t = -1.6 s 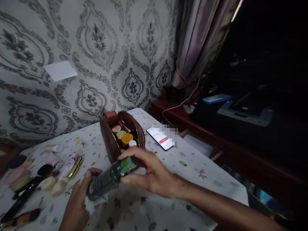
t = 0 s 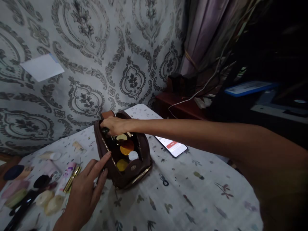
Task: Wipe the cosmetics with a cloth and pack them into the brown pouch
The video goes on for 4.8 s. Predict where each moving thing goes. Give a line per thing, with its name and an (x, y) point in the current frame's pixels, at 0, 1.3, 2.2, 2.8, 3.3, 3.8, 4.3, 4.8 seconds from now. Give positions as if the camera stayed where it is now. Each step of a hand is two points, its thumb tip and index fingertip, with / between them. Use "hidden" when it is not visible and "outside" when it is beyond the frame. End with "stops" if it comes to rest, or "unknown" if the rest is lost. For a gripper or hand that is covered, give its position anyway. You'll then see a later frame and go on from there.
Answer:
black cosmetic tube: (23, 206) (23, 206) (23, 206) (23, 206) (29, 208) (92, 197) (95, 179) (92, 202)
white wiping cloth: hidden (85, 189) (1, 191) outside outside (49, 211) outside outside
left hand: (104, 169)/(110, 152) (90, 184)/(93, 169) (11, 183)/(24, 179) unknown
right hand: (107, 136)/(103, 132) (104, 123)/(100, 125) outside (81, 230)/(78, 230) outside/(71, 224) outside/(68, 219) outside/(75, 213) outside

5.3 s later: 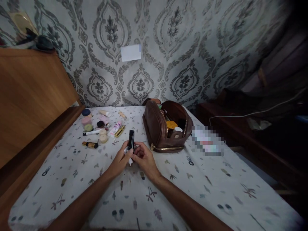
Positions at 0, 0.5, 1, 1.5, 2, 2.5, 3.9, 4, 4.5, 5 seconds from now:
black cosmetic tube: (131, 142) (132, 144) (135, 148) (145, 151) (172, 146) (208, 114) (180, 99) (178, 100) (178, 106) (179, 107)
white wiping cloth: (129, 157) (126, 157) (128, 161) (128, 143) (158, 135) hidden hidden (164, 132) stops
left hand: (133, 147)/(134, 140) (131, 148)/(133, 142) (135, 154)/(135, 154) (137, 136)/(135, 139) (164, 120)/(161, 127) (168, 124)/(167, 119) (158, 126)/(167, 117) stops
right hand: (129, 153)/(132, 145) (135, 147)/(133, 146) (143, 143)/(140, 144) (179, 145)/(159, 149) (214, 154)/(201, 141) (251, 111)/(242, 105) (186, 94)/(184, 92) (183, 95)/(181, 93) (182, 99)/(179, 99) (185, 99)/(181, 101)

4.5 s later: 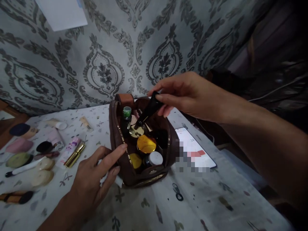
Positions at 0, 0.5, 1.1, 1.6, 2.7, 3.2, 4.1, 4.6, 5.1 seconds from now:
black cosmetic tube: (149, 110) (148, 115) (144, 145) (141, 159) (144, 158) (144, 155) (143, 151) stops
pale pink tube with silver cap: (55, 138) (55, 138) (55, 138) (55, 138) (55, 138) (55, 138) hidden hidden (33, 146)
white wiping cloth: (118, 180) (118, 180) (116, 172) (118, 179) (116, 183) (88, 186) (40, 135) (33, 146) (25, 161)
left hand: (112, 164)/(125, 145) (111, 164)/(125, 145) (112, 164)/(124, 145) (113, 165)/(125, 144) (112, 164)/(125, 144) (96, 180)/(101, 161) (43, 136)/(44, 135) (58, 137)/(46, 130) (33, 150)/(36, 146)
right hand: (152, 101)/(146, 101) (155, 104)/(147, 108) (144, 133)/(137, 138) (142, 149)/(146, 158) (145, 154)/(142, 161) (147, 150)/(149, 154) outside outside/(63, 226) outside/(59, 212)

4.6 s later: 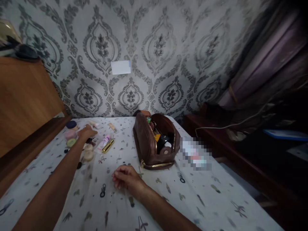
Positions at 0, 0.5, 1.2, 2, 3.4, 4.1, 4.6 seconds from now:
pale pink tube with silver cap: hidden (90, 133) (96, 148) (107, 172) (110, 167) (115, 165) (114, 175)
white wiping cloth: (88, 133) (87, 140) (116, 189) (90, 161) (102, 160) (106, 165) (102, 164)
left hand: (97, 132)/(89, 127) (94, 133)/(92, 133) (124, 176)/(129, 165) (89, 150)/(95, 149) (99, 154)/(105, 150) (109, 165)/(108, 158) (105, 156)/(107, 156)
right hand: (113, 172)/(114, 177) (115, 170)/(112, 168) (112, 172)/(109, 174) (107, 173)/(106, 172) (108, 172)/(112, 160) (117, 164)/(115, 160) (115, 163)/(109, 169)

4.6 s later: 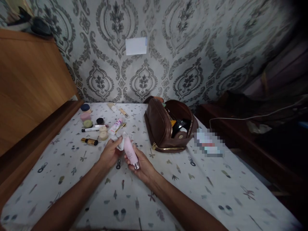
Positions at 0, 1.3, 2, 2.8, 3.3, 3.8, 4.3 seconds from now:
pale pink tube with silver cap: (130, 152) (130, 141) (140, 134) (129, 146) (124, 144) (129, 138) (125, 140)
white wiping cloth: (120, 142) (115, 135) (137, 146) (121, 139) (115, 135) (130, 141) (119, 137)
left hand: (123, 135)/(123, 135) (120, 135)/(115, 130) (135, 155)/(141, 143) (124, 136)/(125, 135) (119, 133)/(121, 135) (132, 144)/(132, 144) (128, 140)/(129, 140)
right hand: (131, 142)/(125, 147) (133, 143)/(133, 143) (142, 138)/(141, 137) (133, 141)/(126, 149) (128, 148)/(129, 147) (133, 143)/(131, 143) (137, 139)/(137, 138)

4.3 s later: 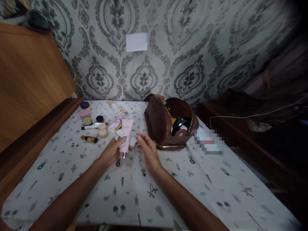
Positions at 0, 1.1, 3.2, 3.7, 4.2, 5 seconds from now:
pale pink tube with silver cap: (125, 137) (127, 151) (226, 127) (193, 80) (170, 93) (164, 98)
white wiping cloth: (119, 135) (134, 153) hidden (142, 136) (142, 123) (144, 122)
left hand: (128, 137)/(129, 137) (132, 147)/(132, 150) unknown
right hand: (137, 136)/(137, 136) (135, 140)/(132, 138) (243, 138)/(254, 128) (200, 77)/(201, 80) (171, 92)/(171, 92) (166, 98)/(162, 98)

